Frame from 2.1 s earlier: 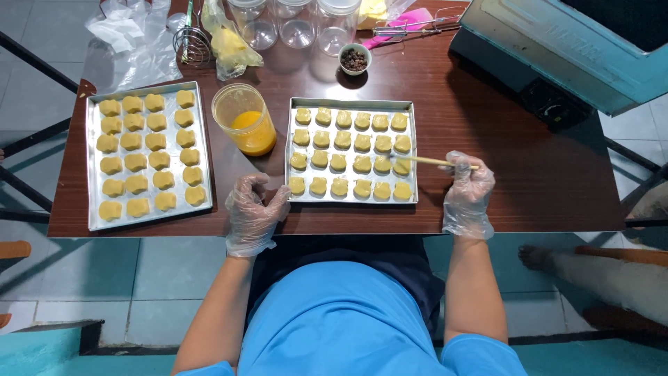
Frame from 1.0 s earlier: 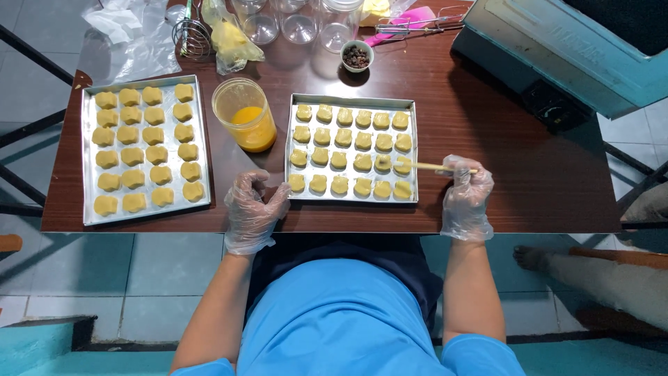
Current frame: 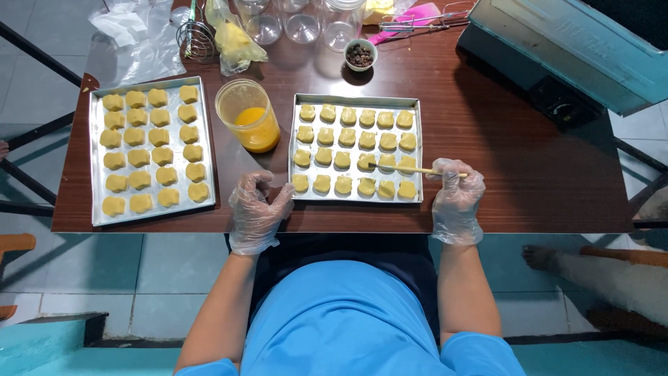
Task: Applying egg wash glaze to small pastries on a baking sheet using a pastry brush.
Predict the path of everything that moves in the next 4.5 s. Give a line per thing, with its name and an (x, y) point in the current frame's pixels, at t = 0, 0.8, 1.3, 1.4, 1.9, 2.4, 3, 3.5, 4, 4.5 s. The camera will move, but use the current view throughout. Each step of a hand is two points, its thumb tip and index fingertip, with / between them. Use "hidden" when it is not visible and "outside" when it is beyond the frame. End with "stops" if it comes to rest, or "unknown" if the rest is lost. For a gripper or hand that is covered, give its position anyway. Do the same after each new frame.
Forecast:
wooden-handled pastry brush: (417, 170) (385, 182) (372, 173) (370, 174) (364, 165) (337, 156) (337, 140) (334, 139) (327, 147) (342, 143)
right hand: (447, 160)/(437, 173) (406, 169)/(402, 180) (385, 163)/(388, 171) (379, 166)/(387, 173) (370, 162)/(376, 166) (346, 147)/(348, 157) (347, 126)/(349, 134) (340, 126)/(342, 133) (335, 133)/(336, 141) (357, 124)/(355, 138)

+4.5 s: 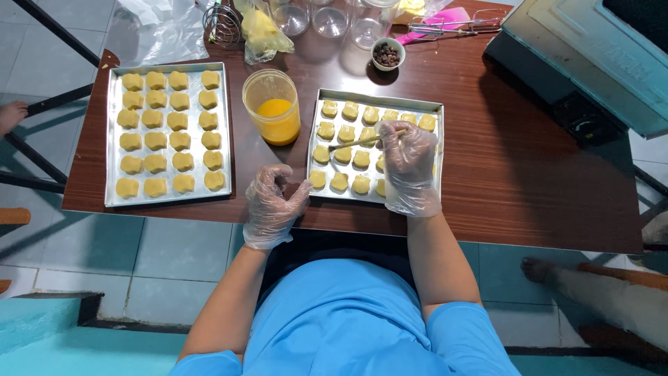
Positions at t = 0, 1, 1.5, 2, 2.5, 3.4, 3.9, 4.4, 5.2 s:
wooden-handled pastry brush: (367, 141) (397, 142) (379, 149) (416, 153) (399, 148) (440, 160) (445, 161) (459, 165) (479, 164)
right hand: (384, 123)/(381, 137) (415, 129)/(410, 141) (399, 132)/(394, 147) (437, 136)/(431, 148) (420, 135)/(414, 143) (467, 143)/(457, 152) (473, 144)/(464, 152) (489, 148)/(475, 157) (507, 149)/(495, 157)

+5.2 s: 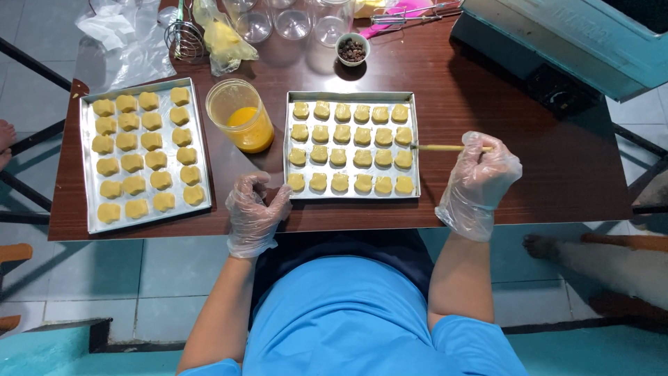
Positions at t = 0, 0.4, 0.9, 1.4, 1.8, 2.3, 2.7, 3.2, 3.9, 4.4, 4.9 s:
wooden-handled pastry brush: (451, 148) (441, 159) (432, 133) (444, 125) (439, 120) (425, 121) (424, 123) (422, 132) (414, 122) (401, 118) (373, 117)
right hand: (475, 130)/(466, 139) (466, 141)/(456, 151) (453, 114)/(446, 125) (464, 104)/(459, 116) (461, 103)/(453, 112) (446, 102)/(437, 111) (449, 108)/(437, 117) (448, 110)/(437, 123) (439, 103)/(430, 111) (425, 101)/(418, 112) (389, 93)/(387, 108)

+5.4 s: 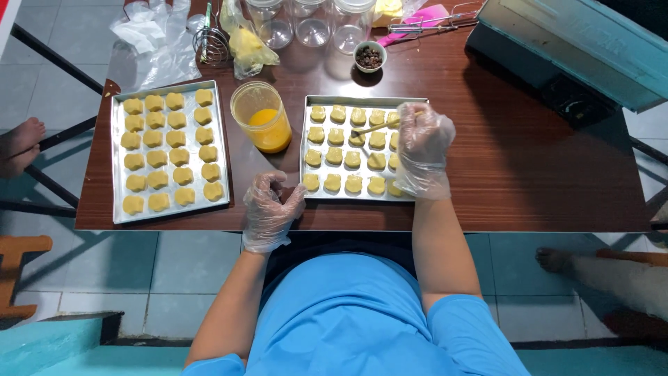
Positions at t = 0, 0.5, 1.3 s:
right hand: (404, 106)/(405, 116) (426, 105)/(422, 113) (398, 106)/(400, 115)

